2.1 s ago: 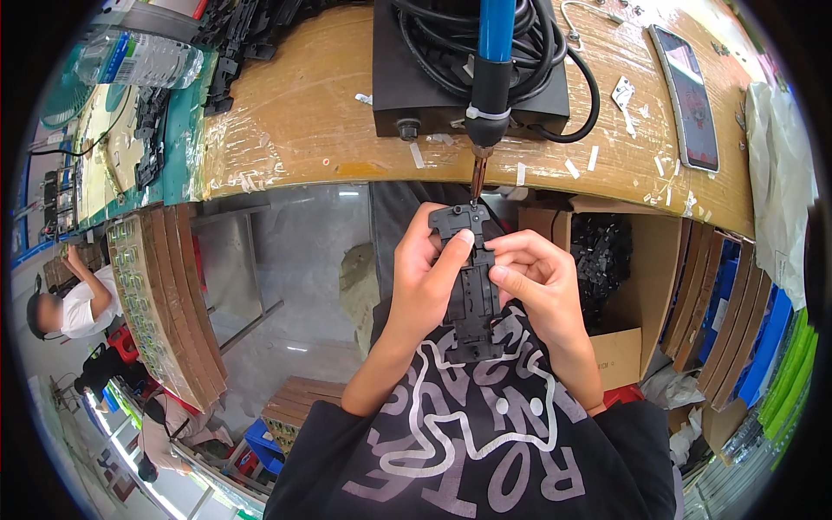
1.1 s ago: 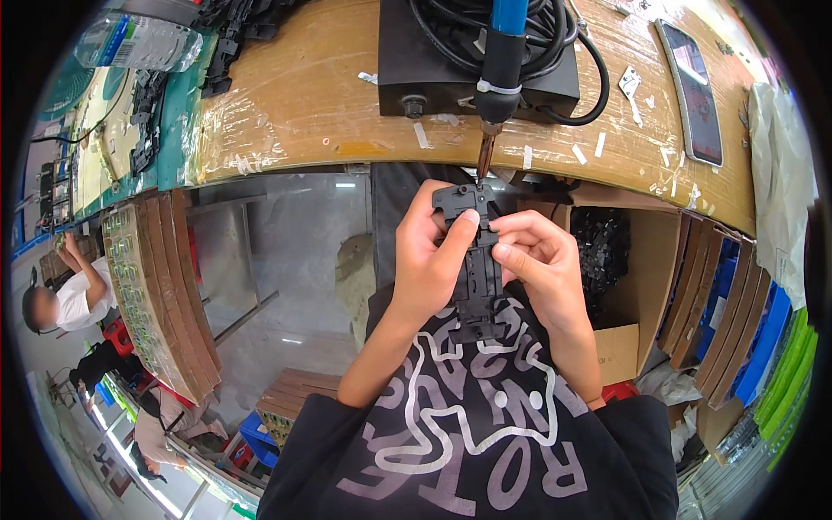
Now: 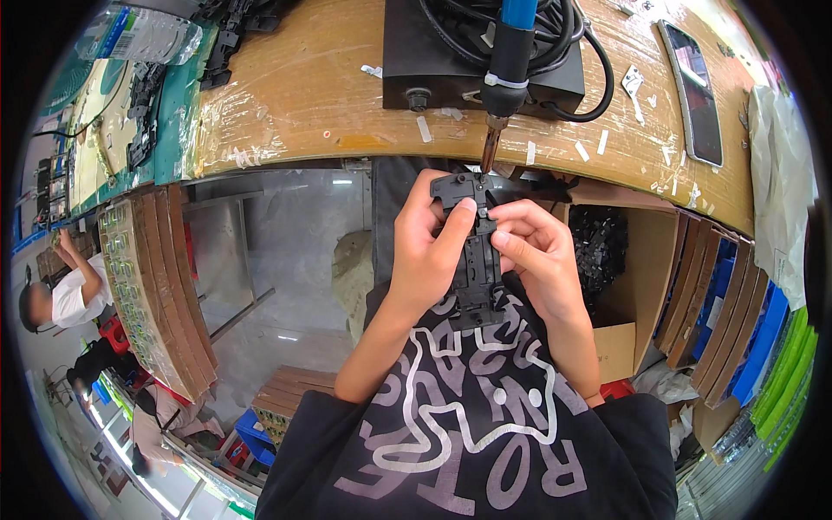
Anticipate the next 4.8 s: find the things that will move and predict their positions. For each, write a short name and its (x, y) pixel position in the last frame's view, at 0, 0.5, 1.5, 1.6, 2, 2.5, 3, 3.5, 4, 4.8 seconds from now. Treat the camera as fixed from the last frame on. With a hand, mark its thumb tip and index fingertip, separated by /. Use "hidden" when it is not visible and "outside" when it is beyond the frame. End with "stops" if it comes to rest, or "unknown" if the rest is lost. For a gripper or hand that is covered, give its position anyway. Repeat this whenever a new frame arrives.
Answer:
left hand: (469, 202)/(464, 195) (471, 200)/(466, 193) (471, 196)/(469, 189) (470, 195)/(468, 188) (472, 196)/(468, 187) (471, 210)/(467, 202) (471, 212)/(466, 205) (477, 201)/(474, 194) (485, 202)/(481, 186) (492, 215)/(484, 187)
right hand: (499, 236)/(489, 217) (500, 234)/(491, 216) (504, 235)/(493, 213) (504, 235)/(492, 213) (504, 234)/(493, 212) (503, 247)/(491, 225) (500, 251)/(491, 229) (500, 258)/(493, 233) (504, 260)/(496, 231) (509, 259)/(497, 228)

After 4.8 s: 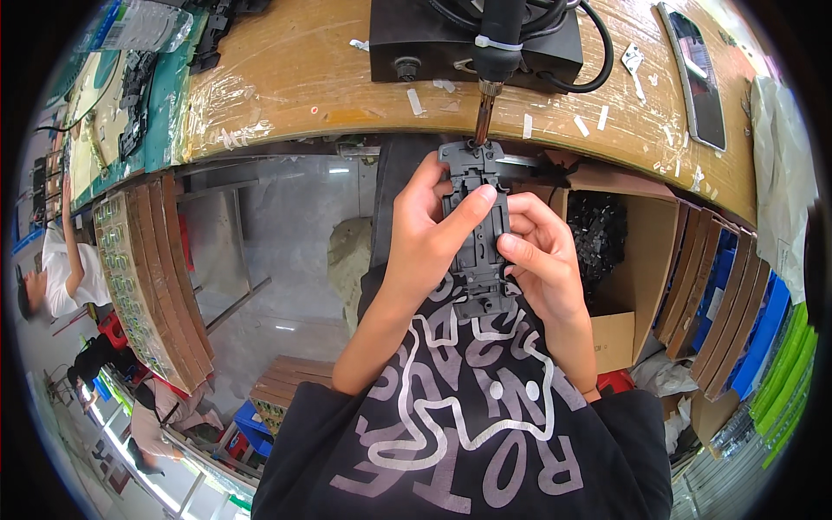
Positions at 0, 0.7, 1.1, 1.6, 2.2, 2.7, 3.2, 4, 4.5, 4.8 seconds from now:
black plastic toy car chassis: (478, 230) (571, 223) hidden hidden hidden hidden hidden hidden hidden hidden
black plastic toy car chassis: (211, 39) (211, 39) (211, 39) (211, 39) (189, 49) (181, 75) (274, 172) (533, 254) (544, 265) (538, 276)
small silver part: hidden hidden hidden hidden hidden hidden hidden (628, 218) (595, 224) (575, 235)
left hand: (488, 192)/(480, 164) (350, 163)/(358, 156) (268, 153)/(279, 141) (220, 48)/(185, 50) (189, 68)/(166, 55) (178, 125)/(179, 104) (287, 218)/(333, 123) (532, 305)/(536, 286) (535, 313)/(538, 282) (529, 314)/(527, 294)
right hand: (506, 239)/(493, 207) (579, 231)/(584, 226) (611, 256)/(607, 253) (732, 241)/(739, 239) (720, 43)/(726, 41) (724, 41)/(722, 39) unknown

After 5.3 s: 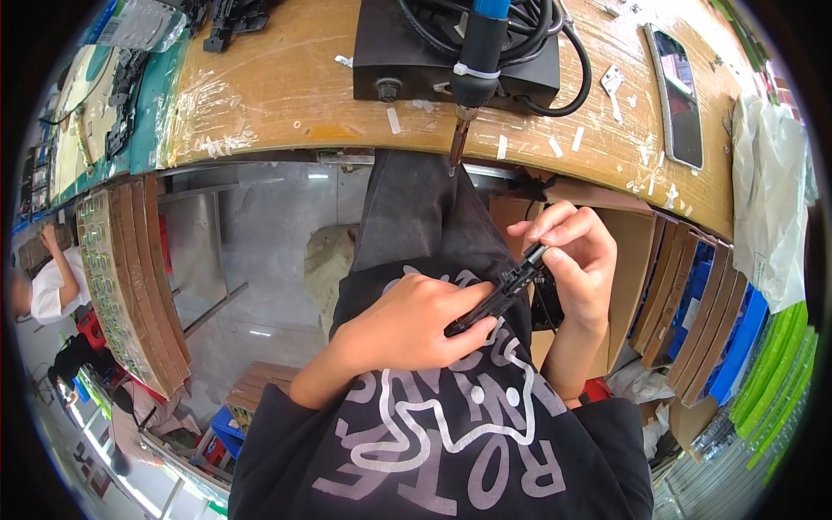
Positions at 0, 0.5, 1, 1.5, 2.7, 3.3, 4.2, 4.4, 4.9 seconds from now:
black plastic toy car chassis: (498, 294) (486, 295) (417, 323) (438, 253) (442, 251) (441, 246) stops
left hand: (485, 323)/(485, 299) (480, 333)/(477, 292) (455, 296)/(490, 276) (444, 205)/(436, 188) (450, 197)/(440, 182) (449, 195)/(438, 180) (450, 185)/(439, 168) stops
right hand: (542, 253)/(550, 242) (525, 261)/(525, 246) (489, 296)/(489, 291) (469, 256)/(462, 221) (473, 256)/(471, 229) (471, 251)/(468, 225) stops

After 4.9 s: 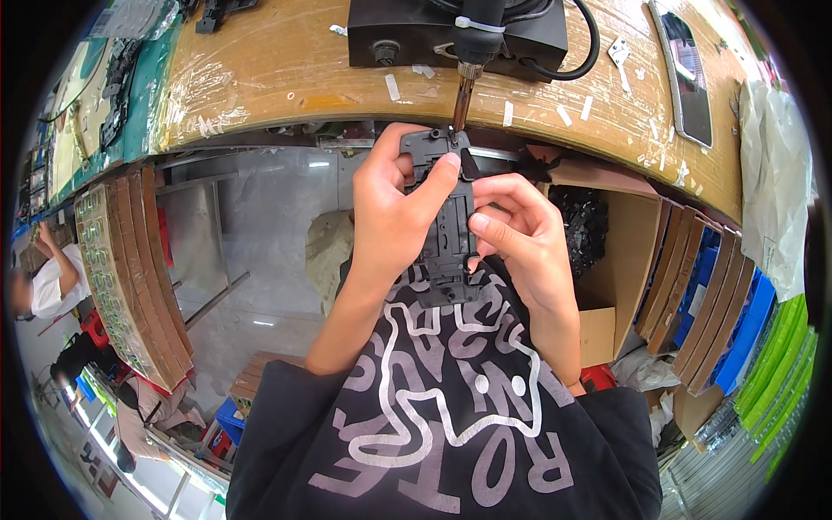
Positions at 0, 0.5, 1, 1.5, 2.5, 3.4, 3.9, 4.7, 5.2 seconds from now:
black plastic toy car chassis: (446, 217) (444, 215) (443, 213) (528, 188) hidden hidden hidden hidden hidden
black plastic toy car chassis: hidden hidden hidden hidden outside (341, 163) (478, 258) (486, 275) (456, 314)
small silver part: hidden hidden hidden hidden hidden (670, 141) (549, 241) (538, 240) hidden
left hand: (453, 158)/(442, 139) (452, 155)/(443, 137) (452, 152)/(440, 136) (435, 214)/(428, 189) outside (376, 215)/(348, 139) (461, 283)/(469, 240) (463, 299)/(480, 262) (482, 271)/(501, 274)
right hand: (477, 220)/(472, 192) (476, 215)/(472, 191) (476, 211)/(473, 188) (546, 202)/(548, 193) (720, 55)/(724, 47) (670, 151)/(678, 130) (543, 249)/(567, 231) (540, 243)/(550, 234) (515, 277)/(519, 260)

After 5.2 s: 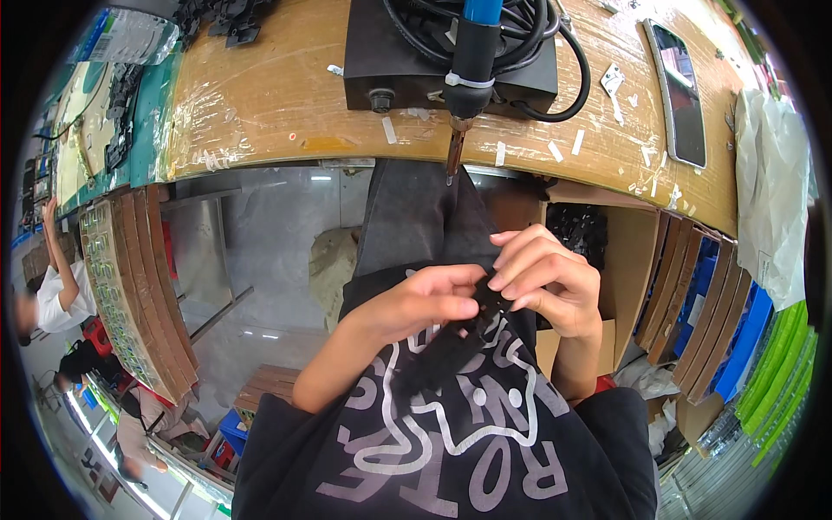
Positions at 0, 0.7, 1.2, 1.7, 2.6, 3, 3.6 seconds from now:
black plastic toy car chassis: (452, 341) (430, 264) (439, 263) (441, 262) (443, 261) (440, 252) (443, 250)
left hand: (476, 301)/(495, 302) (426, 219)/(426, 208) (437, 214)/(437, 203) (439, 215)/(439, 200) (440, 213)/(440, 198) (436, 207)/(437, 192) (440, 201)/(439, 183)
right hand: (507, 307)/(510, 291) (456, 283)/(457, 265) (465, 279)/(470, 260) (467, 279)/(472, 260) (468, 276)/(473, 257) (465, 269)/(469, 251) (467, 264)/(474, 247)

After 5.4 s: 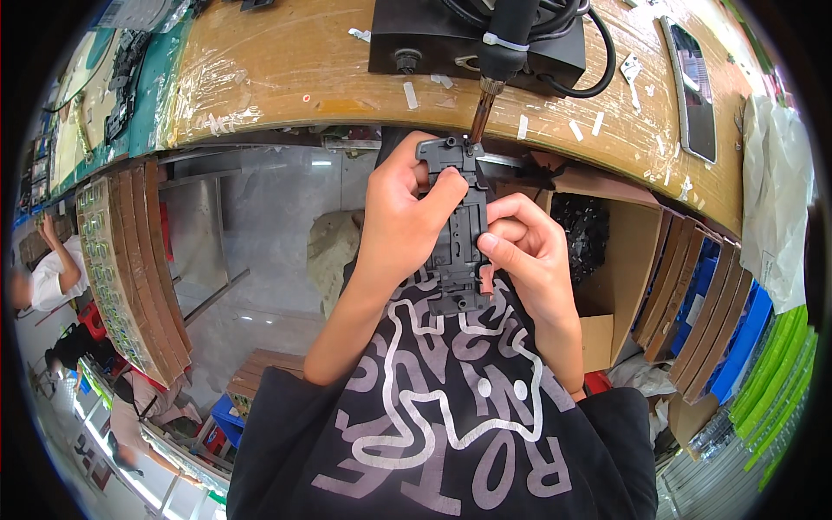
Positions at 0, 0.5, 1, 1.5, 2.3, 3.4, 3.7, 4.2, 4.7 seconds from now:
black plastic toy car chassis: hidden hidden hidden outside outside (395, 234) (502, 266) (436, 268) (438, 278)
small silver part: hidden hidden hidden hidden hidden (740, 91) (665, 180) (614, 243) (540, 265)
left hand: (457, 171)/(458, 157) (456, 175)/(455, 160) (344, 140)/(338, 127) outside (186, 21)/(198, 19) (414, 291)/(412, 233) (477, 321)/(479, 274) (485, 289)/(450, 267) (479, 295)/(430, 276)
right hand: (484, 239)/(488, 223) (481, 238)/(484, 223) (595, 221)/(599, 221) (672, 250)/(676, 251) (720, 63)/(720, 60) (746, 99)/(737, 86) (666, 189)/(669, 169) (604, 254)/(627, 241) (529, 274)/(557, 260)

